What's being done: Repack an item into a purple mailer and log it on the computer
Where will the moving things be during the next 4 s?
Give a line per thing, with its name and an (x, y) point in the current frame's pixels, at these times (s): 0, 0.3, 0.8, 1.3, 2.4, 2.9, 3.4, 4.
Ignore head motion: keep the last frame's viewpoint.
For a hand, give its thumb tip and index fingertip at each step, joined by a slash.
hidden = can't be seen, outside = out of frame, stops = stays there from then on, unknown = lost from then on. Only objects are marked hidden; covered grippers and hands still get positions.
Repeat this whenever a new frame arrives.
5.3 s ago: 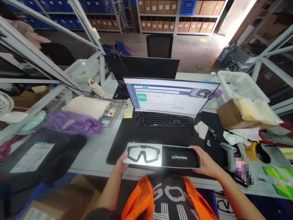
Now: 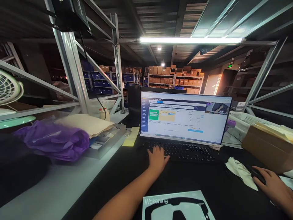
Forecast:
black computer mouse: (259, 175) (258, 175) (259, 176) (264, 170) (258, 177) (258, 177) (257, 175) (256, 173)
right hand: (253, 177)/(250, 168) (252, 176)/(249, 167) (253, 176)/(250, 168) (251, 167)/(254, 159) (168, 151)/(168, 152) (172, 154)/(170, 148) unknown

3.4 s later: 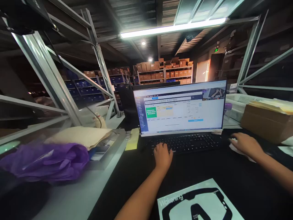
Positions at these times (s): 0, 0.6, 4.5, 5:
left hand: (169, 150)/(167, 147) (170, 148)/(167, 145) (176, 153)/(174, 144) (175, 155)/(171, 146)

